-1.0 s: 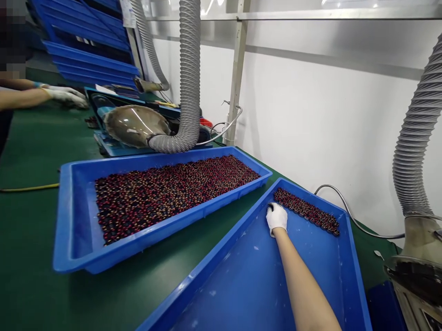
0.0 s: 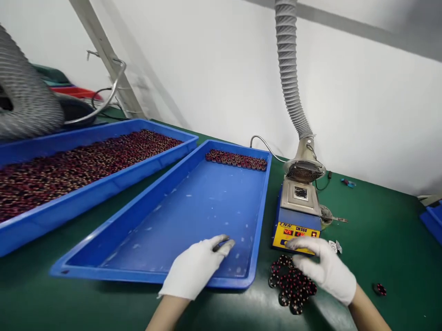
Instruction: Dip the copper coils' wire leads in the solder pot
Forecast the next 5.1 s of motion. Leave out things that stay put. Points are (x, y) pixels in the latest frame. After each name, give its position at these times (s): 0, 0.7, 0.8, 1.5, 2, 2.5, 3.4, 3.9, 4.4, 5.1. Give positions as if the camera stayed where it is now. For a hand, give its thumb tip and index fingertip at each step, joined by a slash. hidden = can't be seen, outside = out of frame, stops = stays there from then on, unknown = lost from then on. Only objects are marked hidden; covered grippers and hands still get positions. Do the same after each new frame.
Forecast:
copper-wound ring coil: hidden hidden hidden hidden hidden (285, 272) (308, 212) (310, 214) (306, 211) (294, 211)
right hand: (292, 256)/(285, 248) (263, 288)/(263, 271) (262, 288)/(262, 269) (329, 271)/(324, 266) (325, 265)/(321, 262) (336, 265)/(327, 262) (318, 214)/(314, 206) (329, 209)/(320, 207) (297, 212)/(300, 200) (297, 212)/(292, 203)

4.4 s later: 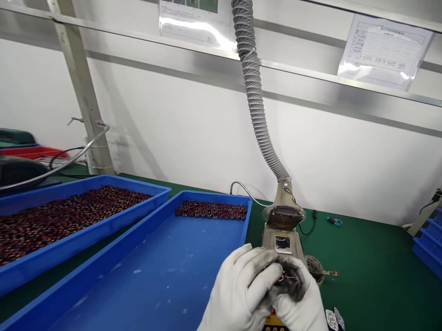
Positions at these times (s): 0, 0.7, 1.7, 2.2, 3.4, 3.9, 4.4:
copper-wound ring coil: (282, 279) (269, 280) (268, 275) (277, 276) (271, 289) (272, 278) (271, 282)
left hand: (266, 285)/(280, 268) (255, 266)/(264, 268) (265, 280)/(271, 263) (268, 301)/(279, 261) (254, 290)/(264, 293) (252, 279)/(255, 280) (248, 263)/(249, 250)
right hand: (273, 281)/(277, 262) (274, 280)/(269, 267) (272, 280)/(268, 269) (289, 274)/(277, 264) (279, 278)/(273, 271) (275, 281)/(282, 267) (265, 290)/(274, 290)

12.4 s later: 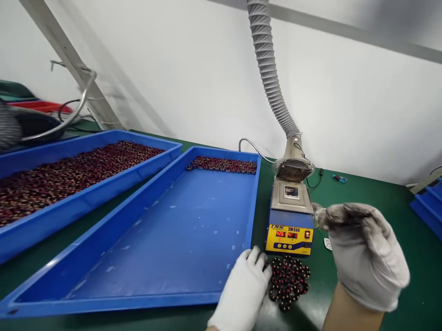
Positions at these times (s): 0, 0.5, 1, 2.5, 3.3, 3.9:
copper-wound ring coil: hidden (280, 209) (282, 210) (266, 212) (263, 214) (266, 218)
left hand: (266, 283)/(270, 269) (269, 220)/(275, 208) (276, 227)/(283, 204) (267, 213)/(270, 199) (259, 212)/(262, 212) (237, 204)/(240, 201)
right hand: (362, 218)/(355, 211) (291, 209)/(285, 193) (273, 221)/(280, 209) (268, 213)/(263, 204) (271, 214)/(261, 206) (273, 219)/(264, 211)

